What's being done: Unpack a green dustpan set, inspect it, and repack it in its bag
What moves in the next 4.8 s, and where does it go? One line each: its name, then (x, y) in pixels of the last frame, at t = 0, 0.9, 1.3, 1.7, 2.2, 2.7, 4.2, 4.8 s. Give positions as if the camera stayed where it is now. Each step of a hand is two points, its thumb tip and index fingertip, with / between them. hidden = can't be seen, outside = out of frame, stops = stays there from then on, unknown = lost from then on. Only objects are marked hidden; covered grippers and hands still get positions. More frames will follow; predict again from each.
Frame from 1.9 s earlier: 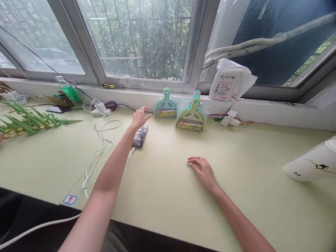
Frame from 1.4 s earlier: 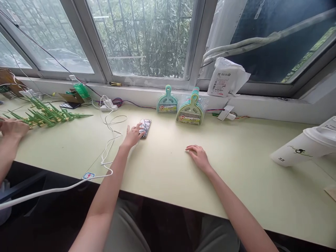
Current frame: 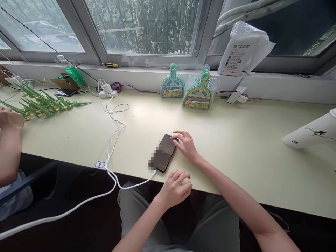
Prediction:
left hand: (188, 186)/(189, 189) (190, 184)/(189, 184) (189, 183)/(189, 184) (189, 181)/(190, 182) (175, 182)/(178, 188) (169, 196)/(172, 198) (166, 193)/(164, 191) (162, 177)/(145, 163)
right hand: (175, 140)/(172, 140) (174, 140)/(170, 137) (170, 149)/(169, 133) (170, 146)/(171, 131) (176, 139)/(175, 128) (176, 140)/(176, 128) (187, 138)/(181, 131) (193, 140)/(189, 130)

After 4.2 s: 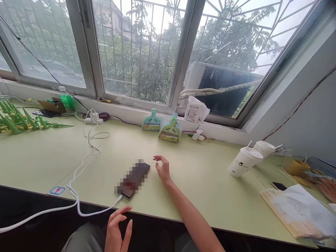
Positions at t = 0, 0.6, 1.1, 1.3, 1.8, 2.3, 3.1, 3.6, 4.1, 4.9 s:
black smartphone: (134, 179) (135, 180) (134, 160) (134, 145) (132, 142) stops
green dustpan: (170, 133) (170, 133) (170, 133) (170, 133) (170, 133) (170, 133) (171, 139) (170, 155) stops
small green hand brush: (170, 131) (170, 131) (170, 131) (170, 131) (170, 131) (170, 131) (172, 137) (171, 153) stops
colorful paper label: (169, 138) (169, 138) (169, 138) (169, 138) (169, 138) (169, 138) (168, 144) (169, 163) (169, 160) (172, 158)
clear plastic bag: (170, 132) (170, 132) (170, 132) (170, 132) (170, 132) (170, 132) (171, 137) (170, 153) (171, 151) (167, 152)
left hand: (128, 219)/(126, 216) (128, 204)/(114, 186) (129, 172)/(121, 161) (132, 154)/(126, 146) (144, 153)/(152, 149) (142, 152)/(149, 150) (143, 152)/(149, 151) (151, 152)/(152, 148) (165, 153)/(164, 150) (164, 156)/(164, 147)
right hand: (158, 165)/(153, 158) (163, 167)/(160, 158) (167, 165)/(166, 156) (169, 163)/(168, 155) (174, 158)/(174, 152) (179, 139)/(183, 138) (182, 146)/(181, 146) (184, 159)/(184, 160) (180, 157)/(182, 154) (175, 158)/(178, 156)

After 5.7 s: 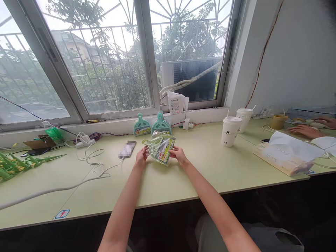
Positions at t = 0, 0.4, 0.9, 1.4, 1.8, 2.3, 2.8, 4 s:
green dustpan: (162, 147) (166, 143) (171, 142) (169, 144) (169, 144) (169, 145) (168, 145) (161, 152)
small green hand brush: (161, 146) (166, 143) (170, 141) (168, 143) (169, 143) (168, 144) (168, 144) (160, 151)
colorful paper label: (166, 150) (169, 147) (175, 145) (173, 146) (173, 147) (172, 147) (171, 147) (180, 144)
clear plastic bag: (156, 146) (148, 141) (137, 140) (141, 145) (135, 143) (127, 149) (124, 151) (124, 151)
left hand: (146, 148)/(148, 145) (138, 148)/(139, 146) (136, 148)/(139, 146) (147, 151)/(145, 146) (142, 146)/(140, 146) (137, 146)/(137, 144) (145, 146)/(147, 147) (154, 148)/(154, 149)
right hand: (168, 151)/(168, 147) (173, 148)/(173, 144) (177, 147)/(178, 144) (175, 148)/(176, 144) (175, 148)/(176, 144) (175, 149)/(176, 145) (174, 148)/(175, 145) (184, 149)/(183, 142)

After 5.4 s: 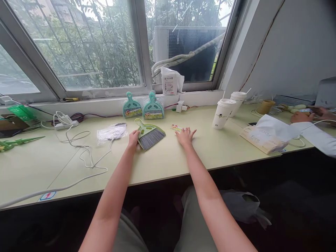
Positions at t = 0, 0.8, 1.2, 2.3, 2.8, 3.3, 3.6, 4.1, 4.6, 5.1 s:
green dustpan: (150, 135) (162, 139) (152, 136) (160, 138) (166, 139) (167, 138) (166, 137) (167, 140) (167, 136) (148, 128)
small green hand brush: (149, 134) (159, 137) (178, 127) (170, 140) (166, 140) (166, 138) (166, 137) (167, 141) (166, 137) (148, 127)
colorful paper label: (178, 130) (191, 129) stops
left hand: (142, 131)/(142, 132) (154, 131)/(157, 130) (141, 133)/(142, 131) (152, 136)/(151, 141) (152, 139)/(154, 134) (151, 139)/(156, 140) (151, 139)/(156, 140) (151, 137)/(154, 129) (159, 132)/(157, 129) (138, 129)/(141, 127)
right hand: (177, 132)/(184, 129) (162, 129)/(162, 133) (181, 120)/(177, 124) (169, 133)/(170, 132) (160, 139)/(159, 137) (161, 139)/(159, 137) (161, 139)/(159, 137) (160, 139)/(161, 137) (162, 131)/(163, 130) (179, 131)/(181, 127)

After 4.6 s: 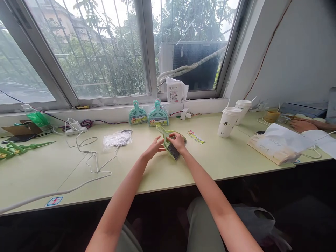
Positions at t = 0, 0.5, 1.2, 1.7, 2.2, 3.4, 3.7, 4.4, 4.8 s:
green dustpan: (173, 143) (154, 135) (152, 138) (159, 139) (159, 137) (168, 138) (167, 139) (166, 144) (161, 145)
small green hand brush: (171, 144) (154, 134) (152, 138) (158, 138) (158, 135) (167, 136) (166, 139) (165, 143) (160, 144)
colorful paper label: (196, 137) (196, 138) (171, 135) (160, 144) (162, 141) (171, 140) (170, 140) (170, 144) (164, 145)
clear plastic bag: (117, 139) (117, 139) (117, 139) (117, 139) (117, 139) (149, 145) (146, 146) (137, 139) (143, 132)
left hand: (165, 139)/(163, 136) (144, 135)/(147, 134) (148, 137)/(147, 137) (155, 136)/(154, 136) (157, 140)/(155, 136) (150, 142)/(148, 141) (151, 144)/(147, 140) (137, 139)/(139, 141) (142, 137)/(142, 135)
right hand: (167, 138)/(169, 137) (184, 138)/(187, 134) (173, 135)/(172, 131) (159, 147)/(159, 138) (165, 139)/(172, 130) (174, 140)/(176, 136) (174, 140)/(175, 136) (173, 143)/(173, 140) (168, 143)/(168, 139)

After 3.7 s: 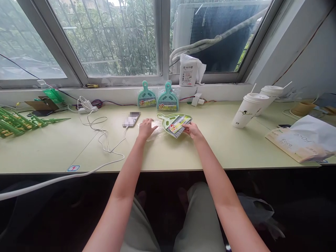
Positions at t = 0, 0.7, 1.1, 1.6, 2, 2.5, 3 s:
green dustpan: (175, 124) (173, 129) (168, 129) (168, 127) (168, 124) (169, 118) (171, 115)
small green hand brush: (174, 123) (172, 128) (167, 128) (167, 126) (168, 123) (168, 117) (171, 114)
colorful paper label: (178, 125) (178, 129) (172, 129) (171, 127) (171, 125) (173, 121) (175, 119)
clear plastic bag: (153, 129) (144, 122) (151, 115) (153, 115) (160, 111) (162, 111) (165, 111)
left hand: (158, 127)/(154, 123) (144, 122)/(146, 124) (149, 119)/(149, 118) (155, 121)/(157, 118) (162, 121)/(164, 116) (154, 113)/(157, 112) (166, 120)/(170, 119)
right hand: (182, 125)/(183, 122) (181, 129)/(181, 125) (175, 128)/(175, 124) (174, 127)/(175, 124) (172, 125)/(173, 124) (175, 121)/(176, 120) (177, 120)/(178, 119)

